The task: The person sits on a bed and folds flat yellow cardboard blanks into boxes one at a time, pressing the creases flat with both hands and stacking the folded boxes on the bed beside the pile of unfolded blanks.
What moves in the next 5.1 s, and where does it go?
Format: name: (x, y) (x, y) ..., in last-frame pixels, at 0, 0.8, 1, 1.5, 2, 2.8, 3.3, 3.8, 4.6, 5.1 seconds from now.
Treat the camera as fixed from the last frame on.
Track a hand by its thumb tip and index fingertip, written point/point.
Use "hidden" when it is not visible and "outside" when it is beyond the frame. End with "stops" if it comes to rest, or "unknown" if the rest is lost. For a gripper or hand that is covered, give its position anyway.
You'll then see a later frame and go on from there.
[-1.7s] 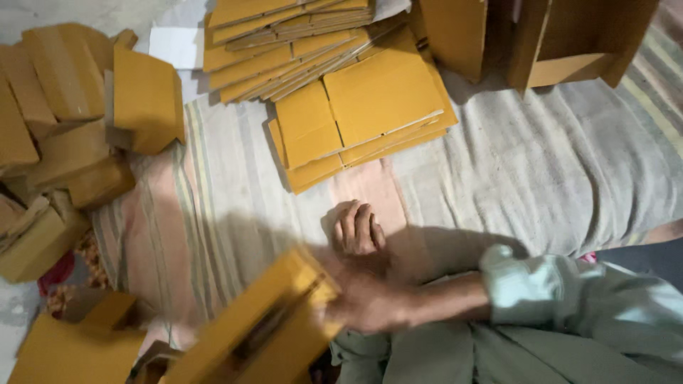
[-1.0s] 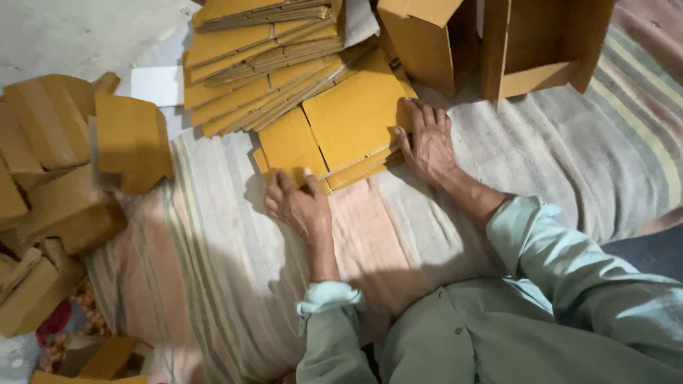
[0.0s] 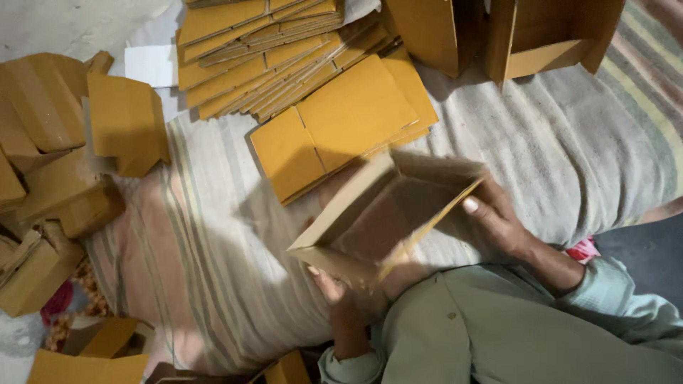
yellow cardboard box blank: (386, 219) (387, 230) (380, 209) (375, 202) (375, 200) (371, 201) (376, 195) (383, 192) stops
left hand: (335, 263)/(315, 226) (390, 314)/(307, 252) (360, 281)/(283, 217) (352, 247)/(348, 219) (343, 221)/(313, 193) (343, 234)/(329, 198) (349, 226)/(326, 195) (376, 179)/(353, 157) (353, 192)/(333, 181) (376, 201)/(350, 165)
right hand: (462, 206)/(447, 166) (469, 232)/(409, 139) (463, 242)/(434, 134) (421, 219)/(415, 201) (405, 195)/(402, 143) (368, 205)/(373, 148) (384, 181)/(388, 130) (399, 178)/(397, 131) (401, 180)/(394, 136) (401, 177)/(394, 136)

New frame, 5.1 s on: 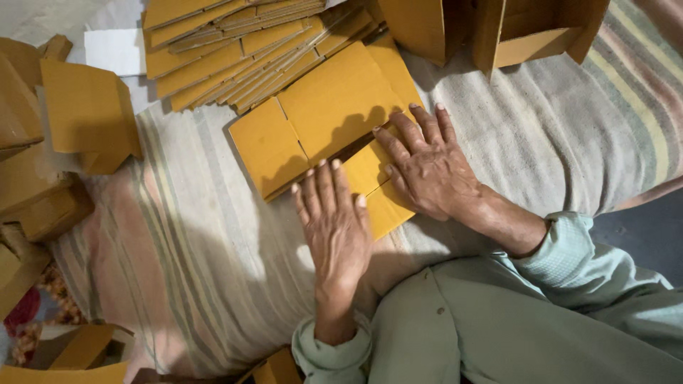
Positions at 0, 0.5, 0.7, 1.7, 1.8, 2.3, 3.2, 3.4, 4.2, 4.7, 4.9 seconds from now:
yellow cardboard box blank: (374, 189) (371, 195) (371, 194) (374, 192) (376, 190) (376, 188) (371, 186) (375, 196) (383, 199) (377, 197) (379, 203)
left hand: (362, 195)/(335, 159) (354, 202)/(326, 170) (353, 201)/(326, 168) (357, 203)/(336, 169) (368, 207)/(341, 171) (380, 242)/(338, 199) (331, 203)/(298, 191) (326, 215)/(322, 202) (377, 262)/(346, 216) (357, 221)/(298, 199) (358, 225)/(331, 202)
right hand: (387, 169)/(380, 127) (365, 174)/(369, 160) (364, 168)/(378, 151) (387, 204)/(384, 142) (384, 237)/(373, 161) (432, 191)/(407, 148) (386, 161)/(406, 107) (396, 174)/(421, 142) (444, 233)/(420, 186) (421, 186)/(432, 126) (407, 197)/(412, 144)

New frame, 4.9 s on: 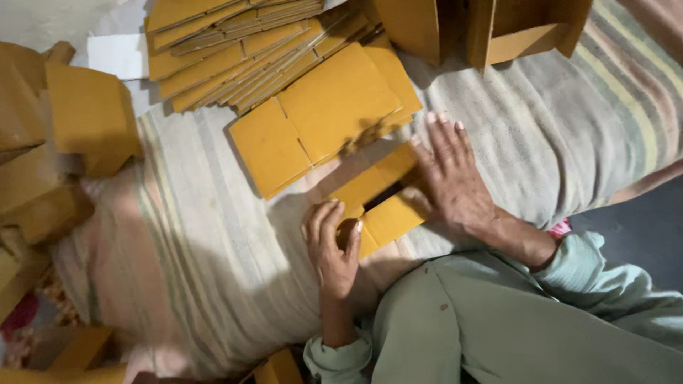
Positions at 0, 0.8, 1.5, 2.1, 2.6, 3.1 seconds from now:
yellow cardboard box blank: (379, 199) (391, 194) (390, 195) (382, 204) (394, 194) (392, 202)
left hand: (358, 223)/(331, 200) (375, 245)/(349, 209) (378, 247)/(348, 213) (376, 242)/(348, 210) (382, 196)/(350, 167) (386, 179)/(370, 169)
right hand: (405, 193)/(410, 140) (357, 252)/(335, 194) (346, 255)/(332, 191) (382, 191)/(385, 142) (357, 225)/(344, 184) (390, 190)/(392, 153)

